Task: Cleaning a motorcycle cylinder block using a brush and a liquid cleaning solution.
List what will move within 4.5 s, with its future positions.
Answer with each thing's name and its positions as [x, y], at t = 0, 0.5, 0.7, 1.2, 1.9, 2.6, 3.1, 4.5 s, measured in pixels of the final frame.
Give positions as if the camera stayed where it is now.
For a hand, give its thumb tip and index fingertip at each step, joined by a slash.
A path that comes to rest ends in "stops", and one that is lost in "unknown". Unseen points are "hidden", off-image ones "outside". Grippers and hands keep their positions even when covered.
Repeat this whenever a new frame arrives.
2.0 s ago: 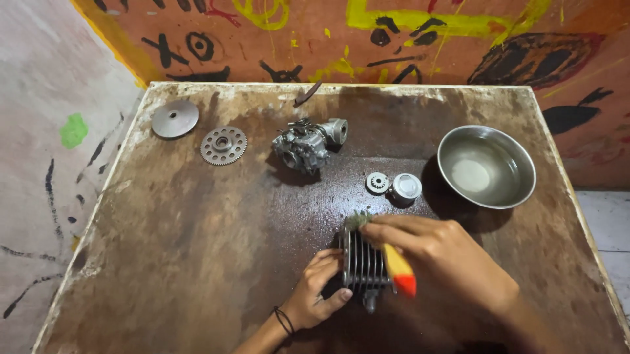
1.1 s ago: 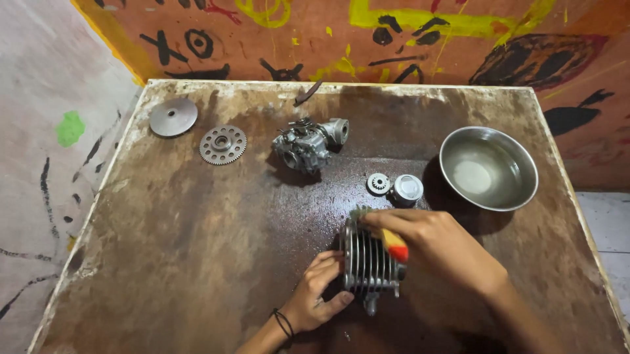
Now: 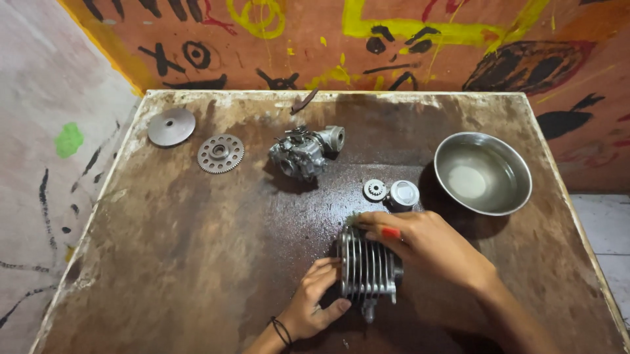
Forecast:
wooden paintbrush with red tip: [378, 228] [380, 227] [388, 238] [389, 240] [374, 229] [383, 237] [378, 235] [375, 226]

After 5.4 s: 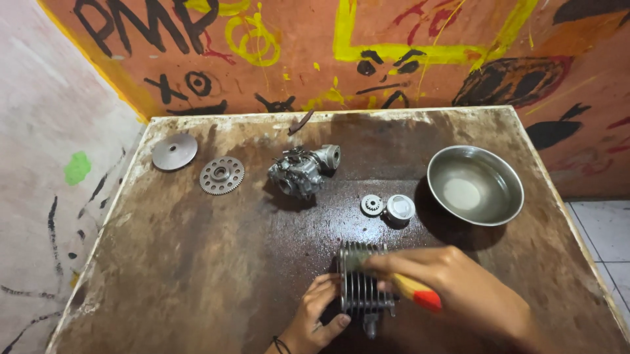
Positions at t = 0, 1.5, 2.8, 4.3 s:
wooden paintbrush with red tip: [394, 279] [382, 278] [374, 278] [365, 321]
left hand: [348, 317]/[356, 293] [348, 317]/[357, 293] [349, 317]/[353, 291] [359, 326]/[354, 286]
right hand: [394, 294]/[370, 264] [374, 307]/[362, 297] [364, 295]/[352, 276] [376, 322]/[347, 299]

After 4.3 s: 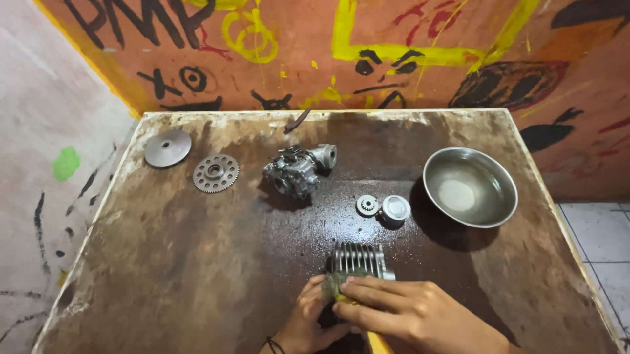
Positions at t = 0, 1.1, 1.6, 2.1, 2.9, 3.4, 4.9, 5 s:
wooden paintbrush with red tip: [362, 323] [373, 324] [362, 330] [375, 301] [383, 306] [398, 270] [409, 278] [415, 253]
left hand: [354, 326]/[350, 286] [358, 326]/[356, 300] [349, 313]/[347, 284] [349, 319]/[346, 277] [340, 290]/[341, 278] [359, 311]/[351, 275] [356, 314]/[352, 281] [356, 317]/[354, 283]
right hand: [373, 324]/[344, 300] [363, 340]/[347, 313] [373, 327]/[360, 316] [379, 320]/[352, 293] [389, 322]/[370, 311] [387, 290]/[374, 274] [407, 296]/[396, 289] [407, 277]/[393, 264]

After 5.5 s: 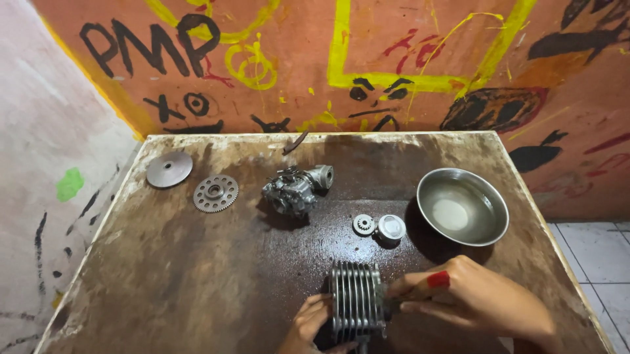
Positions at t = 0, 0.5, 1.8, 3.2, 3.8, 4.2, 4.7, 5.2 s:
wooden paintbrush with red tip: [415, 290] [408, 279] [411, 277] [376, 320] [362, 340] [348, 341] [359, 339] [372, 314]
left hand: [352, 343]/[347, 305] [353, 344]/[349, 305] [357, 342]/[351, 313] [352, 345]/[349, 314] [347, 343]/[346, 309] [348, 337]/[344, 313] [344, 349]/[343, 317] [346, 351]/[348, 318]
right hand: [406, 305]/[388, 290] [402, 302]/[386, 288] [407, 301]/[391, 289] [366, 333]/[352, 314] outside/[350, 339] outside/[349, 348] outside/[351, 344] [363, 337]/[352, 328]

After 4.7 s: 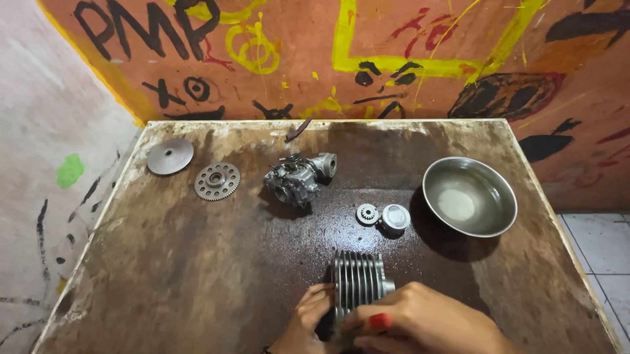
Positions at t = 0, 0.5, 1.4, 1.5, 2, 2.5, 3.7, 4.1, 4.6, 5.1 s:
wooden paintbrush with red tip: [362, 328] [376, 303] [371, 305] [356, 322] [380, 300] [387, 307] [382, 302] [385, 276] [379, 261] [374, 254]
left hand: [346, 336]/[345, 304] [348, 338]/[351, 306] [347, 335]/[348, 302] [351, 323]/[350, 297] [347, 337]/[349, 300] [351, 332]/[351, 302] stops
right hand: [364, 347]/[354, 333] [367, 326]/[356, 317] [366, 329]/[363, 322] [364, 339]/[363, 331] [370, 320]/[358, 309] [384, 322]/[364, 303] [375, 321]/[359, 302] [381, 291]/[362, 266] [370, 271]/[359, 254] [367, 265]/[356, 250]

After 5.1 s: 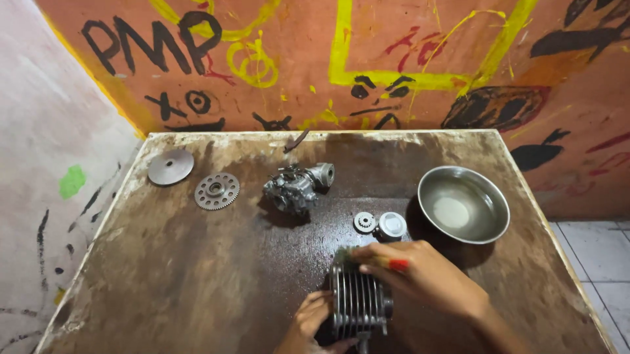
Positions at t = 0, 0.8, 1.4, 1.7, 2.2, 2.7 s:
wooden paintbrush with red tip: [373, 261] [393, 246] [375, 237] [388, 247] [393, 245] [420, 263]
finned metal cylinder block: [359, 301] [362, 300] [363, 300] [359, 297] [360, 290] [361, 274]
left hand: [352, 340]/[349, 306] [355, 345]/[353, 310] [357, 351]/[354, 305] [351, 302]/[358, 292] [358, 317]/[360, 292] [359, 331]/[358, 290]
right hand: [367, 272]/[356, 257] [379, 259]/[367, 247] [369, 249]/[360, 241] [374, 262]/[362, 250] [376, 259]/[362, 245] [395, 277]/[380, 259]

